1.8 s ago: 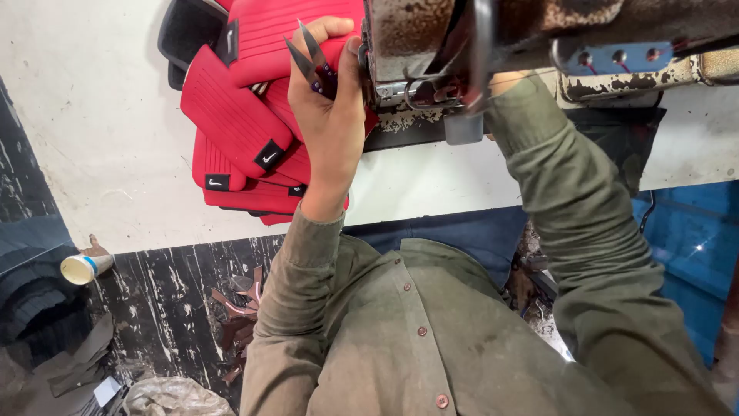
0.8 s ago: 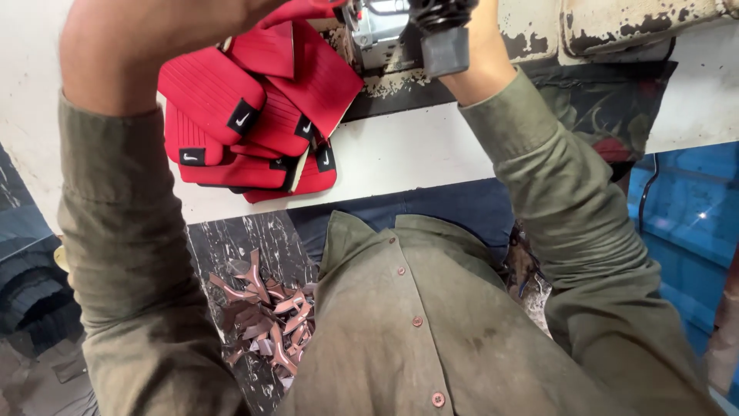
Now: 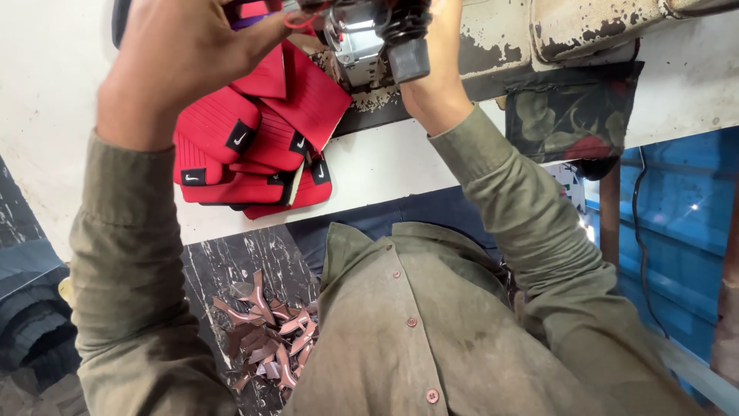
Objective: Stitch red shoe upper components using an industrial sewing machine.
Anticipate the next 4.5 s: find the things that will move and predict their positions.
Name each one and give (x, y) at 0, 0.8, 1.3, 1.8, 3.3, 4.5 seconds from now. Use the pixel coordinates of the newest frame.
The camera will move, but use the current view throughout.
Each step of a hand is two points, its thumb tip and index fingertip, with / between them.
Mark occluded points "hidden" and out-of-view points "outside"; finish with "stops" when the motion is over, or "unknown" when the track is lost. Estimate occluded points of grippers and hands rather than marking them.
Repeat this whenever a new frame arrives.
purple-handled thread snips: (252, 21) (298, 119) (316, 158) (223, 67) (258, 126) (311, 108)
red ribbed shoe tongue: (286, 36) (286, 36) (286, 36) (286, 36) (324, 132) (420, 111)
right hand: (402, 6)/outside (410, 14)/(413, 15) (463, 39)/(462, 26) (418, 104)/(413, 107) (369, 84)/(363, 66) (460, 122)/(493, 67)

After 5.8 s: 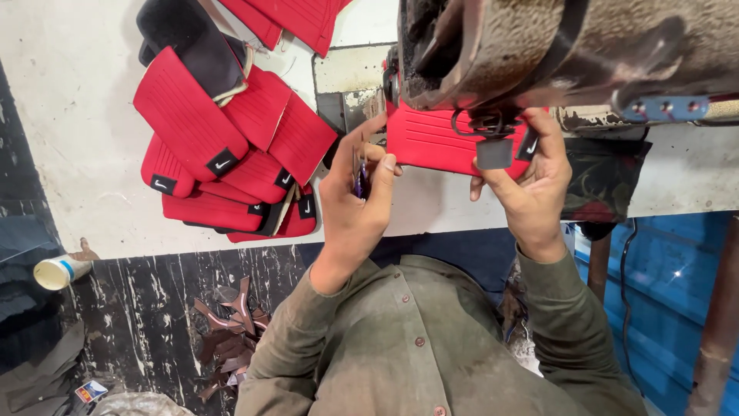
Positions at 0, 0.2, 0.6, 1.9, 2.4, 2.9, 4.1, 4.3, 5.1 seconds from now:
purple-handled thread snips: (361, 168) (360, 153) (359, 123) (331, 123) (337, 125) (304, 150) (340, 166) (342, 156) (342, 115)
red ribbed shoe tongue: (456, 136) (457, 128) (462, 107) (356, 31) (348, 31) (330, 102) (341, 107) (339, 97) (341, 62)
left hand: (390, 159)/(380, 116) (388, 144)/(379, 101) (386, 116)/(382, 70) (382, 99)/(367, 92) (374, 89)/(364, 87) (352, 140)/(344, 117) (385, 149)/(375, 120) (384, 140)/(374, 110) (384, 93)/(380, 65)
right hand: (483, 164)/(518, 109) (482, 149)/(513, 104) (490, 127)/(515, 93) (433, 147)/(454, 119) (418, 152)/(418, 107) (415, 157)/(425, 110) (434, 151)/(417, 107) (436, 153)/(416, 105) (440, 153)/(419, 108)

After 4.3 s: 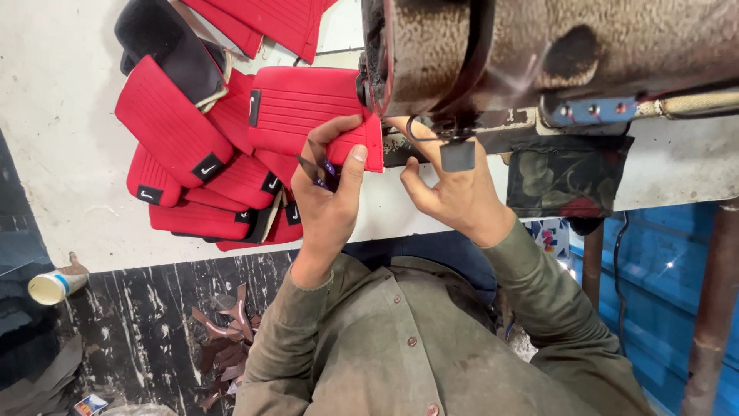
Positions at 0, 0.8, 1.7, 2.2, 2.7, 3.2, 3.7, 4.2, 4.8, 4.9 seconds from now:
purple-handled thread snips: (321, 170) (318, 131) (323, 113) (325, 109) (311, 78) (332, 182) (324, 194) (329, 189) (339, 173) (338, 170)
red ribbed shoe tongue: (314, 113) (313, 81) (309, 65) (305, 55) (343, 66) (432, 167) (424, 170) (431, 165) (433, 147) (433, 144)
left hand: (360, 152)/(350, 124) (357, 108)/(352, 81) (355, 88)/(348, 63) (355, 85)/(354, 71) (323, 33)/(332, 9) (361, 170)/(360, 135) (361, 177)/(358, 149) (360, 168)/(357, 140) (361, 162)/(358, 132) (361, 158)/(358, 130)
right hand: (411, 163)/(389, 118) (416, 163)/(392, 121) (415, 165)/(402, 126) (414, 165)/(399, 115) (423, 174)/(426, 148) (461, 184)/(498, 142) (451, 197)/(478, 157) (454, 189)/(486, 146) (457, 173)/(489, 120) (457, 170)/(490, 117)

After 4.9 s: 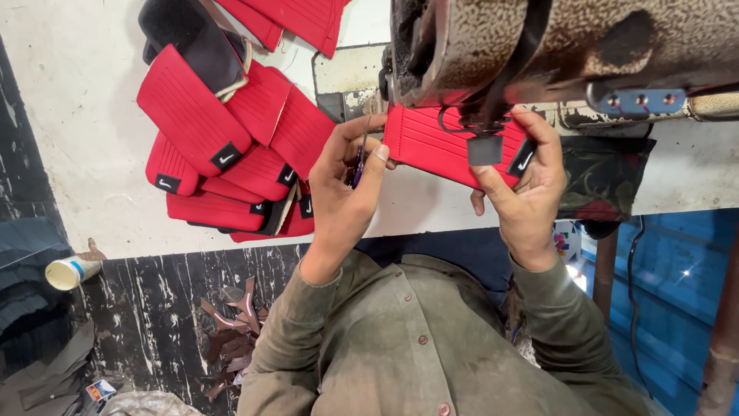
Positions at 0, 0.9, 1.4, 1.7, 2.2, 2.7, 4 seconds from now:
purple-handled thread snips: (359, 162) (356, 114) (350, 97) (349, 94) (326, 112) (335, 129) (319, 168)
red ribbed shoe tongue: (456, 139) (460, 110) (384, 21) (383, 22) (354, 36) (341, 35) (329, 112)
left hand: (383, 150)/(381, 121) (384, 105)/(380, 76) (380, 93)/(377, 61) (380, 88)/(375, 57) (374, 90)/(360, 74) (371, 91)/(361, 93) (353, 153)/(340, 112)
right hand: (479, 167)/(516, 113) (496, 125)/(521, 92) (504, 112)/(500, 123) (503, 118)/(499, 122) (423, 143)/(430, 118) (419, 142)/(404, 103) (432, 146)/(421, 110)

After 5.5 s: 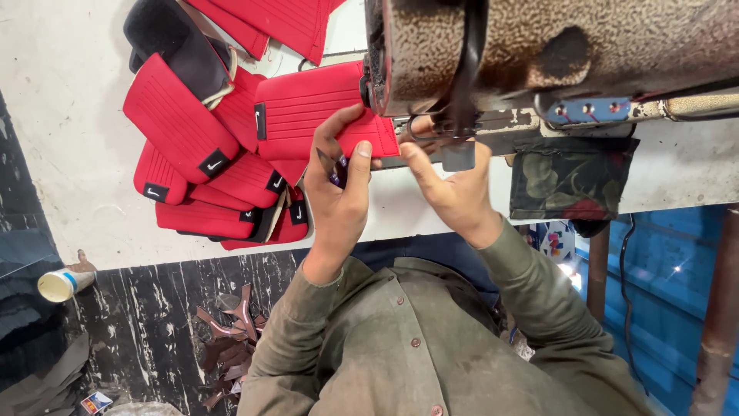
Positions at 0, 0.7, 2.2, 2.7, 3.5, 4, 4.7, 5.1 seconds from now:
purple-handled thread snips: (334, 168) (332, 134) (329, 89) (312, 148) (285, 245) (310, 141) (322, 125) (321, 120)
red ribbed shoe tongue: (321, 112) (323, 82) (306, 47) (321, 54) (321, 54) (321, 54) hidden hidden
red ribbed shoe tongue: (180, 118) (180, 118) (180, 118) (156, 117) (329, 155) (302, 90) (311, 75) (310, 77)
left hand: (367, 145)/(354, 111) (366, 110)/(364, 83) (354, 66)/(362, 49) (183, 97)/(139, 105) (321, 214)/(292, 179) (350, 118)/(340, 101) (352, 101)/(349, 89) (352, 97)/(351, 87)
right hand: (409, 144)/(416, 126) (413, 125)/(418, 126) unknown

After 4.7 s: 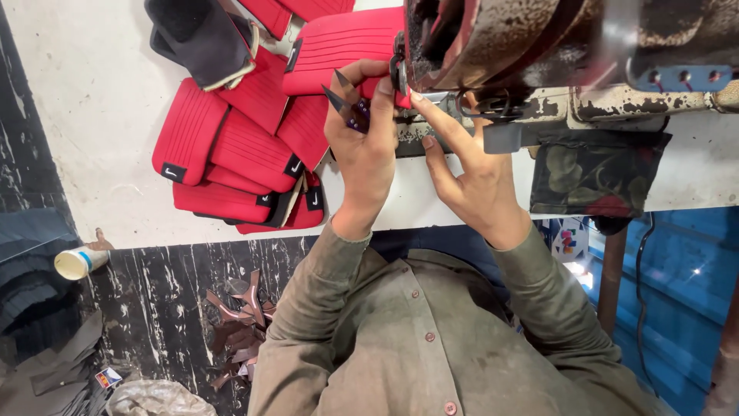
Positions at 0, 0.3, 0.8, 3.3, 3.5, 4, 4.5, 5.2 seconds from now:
purple-handled thread snips: (351, 107) (351, 102) (350, 97) hidden (326, 130) (354, 100) (355, 98) hidden
red ribbed shoe tongue: (344, 53) (344, 56) (342, 58) (376, 81) (376, 81) (371, 74) (350, 66) hidden
small red fabric scrap: hidden hidden hidden (510, 79) (511, 96) hidden hidden hidden
left hand: (385, 83)/(382, 71) (385, 79)/(384, 69) (382, 71)/(383, 64) (292, 22)/(281, 44) (344, 104)/(348, 86) (393, 89)/(397, 63) (395, 79)/(396, 73) unknown
right hand: (428, 138)/(419, 99) (461, 110)/(458, 108) (488, 85)/(470, 68) (528, 78)/(524, 57) (567, 119)/(558, 94) (478, 169)/(474, 139) (448, 166)/(465, 120) (456, 149)/(456, 128)

